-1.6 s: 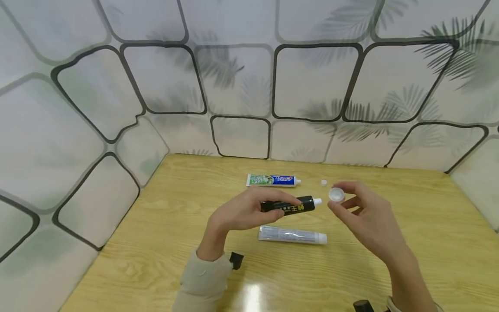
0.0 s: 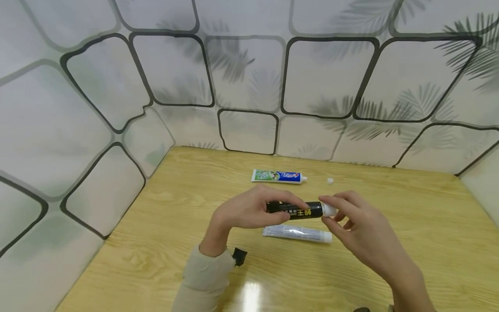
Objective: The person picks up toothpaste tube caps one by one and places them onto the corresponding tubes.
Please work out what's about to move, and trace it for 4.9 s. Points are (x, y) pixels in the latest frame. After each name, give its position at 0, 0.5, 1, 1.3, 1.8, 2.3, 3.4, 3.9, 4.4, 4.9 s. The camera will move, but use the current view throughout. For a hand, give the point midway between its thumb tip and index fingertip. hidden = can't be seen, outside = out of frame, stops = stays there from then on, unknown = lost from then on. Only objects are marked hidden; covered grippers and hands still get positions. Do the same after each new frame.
right hand: (321, 211) (317, 207) (329, 211) (328, 211) (326, 208) (327, 198) (322, 208) (324, 213) (332, 218) (337, 205)

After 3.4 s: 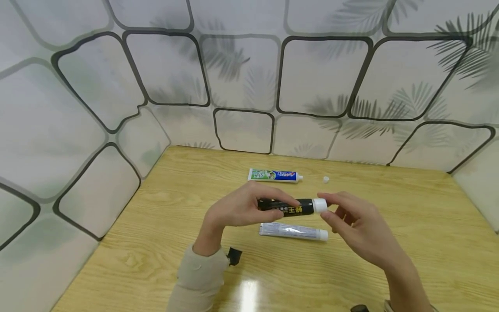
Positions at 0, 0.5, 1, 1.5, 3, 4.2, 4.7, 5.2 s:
large white cap: (320, 205) (322, 208) (325, 214) (326, 210) (328, 209) (325, 203) stops
left hand: (291, 211) (293, 214) (296, 218) (295, 216) (301, 215) (296, 211) stops
right hand: (318, 207) (320, 211) (327, 216) (333, 203) (327, 211) (327, 207) stops

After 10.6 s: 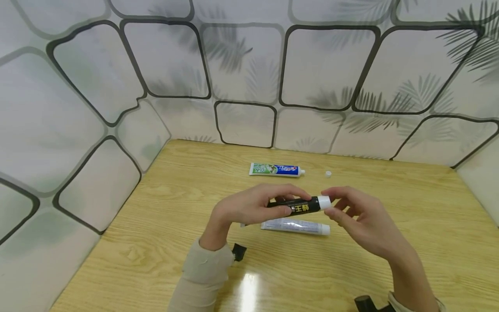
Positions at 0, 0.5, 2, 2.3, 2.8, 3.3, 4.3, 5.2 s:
black toothpaste tube: (286, 208) (288, 206) (289, 205) (291, 205) (309, 193) (310, 193) (298, 185) (294, 197)
large white cap: (324, 202) (326, 201) (325, 203) (329, 201) (354, 193) (354, 195) (332, 188) (323, 201)
left hand: (301, 205) (302, 203) (310, 207) (310, 205) (284, 190) (285, 192) (271, 178) (278, 192)
right hand: (323, 204) (325, 202) (325, 193) (329, 191) (353, 184) (354, 188) (331, 185) (323, 204)

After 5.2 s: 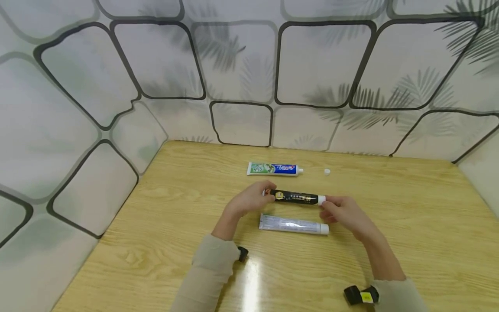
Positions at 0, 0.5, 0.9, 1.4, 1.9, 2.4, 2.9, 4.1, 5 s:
blue and green toothpaste tube: (274, 169) (274, 169) (274, 169) (274, 169) (274, 169) (276, 171) (278, 174) (282, 171) (286, 180)
small white cap: (327, 172) (327, 172) (327, 172) (327, 172) (327, 172) (327, 172) (329, 173) (337, 170) (343, 170)
left hand: (276, 192) (274, 193) (272, 193) (272, 194) (267, 169) (281, 167) (286, 173) (287, 165) (291, 176)
right hand: (321, 203) (325, 203) (327, 204) (328, 204) (337, 186) (331, 174) (327, 172) (332, 170) (335, 170)

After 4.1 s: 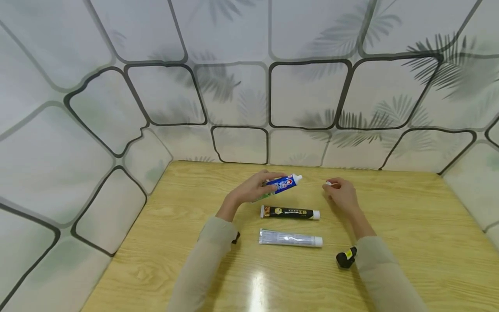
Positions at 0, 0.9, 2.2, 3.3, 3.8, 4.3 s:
blue and green toothpaste tube: (277, 186) (279, 196) (276, 196) (278, 201) stops
small white cap: (328, 184) (330, 185) (327, 189) (319, 193) (316, 196) (314, 197)
left hand: (281, 180) (284, 192) (282, 195) (285, 200) stops
right hand: (324, 183) (325, 185) (326, 192) (320, 196) (317, 198) (315, 200)

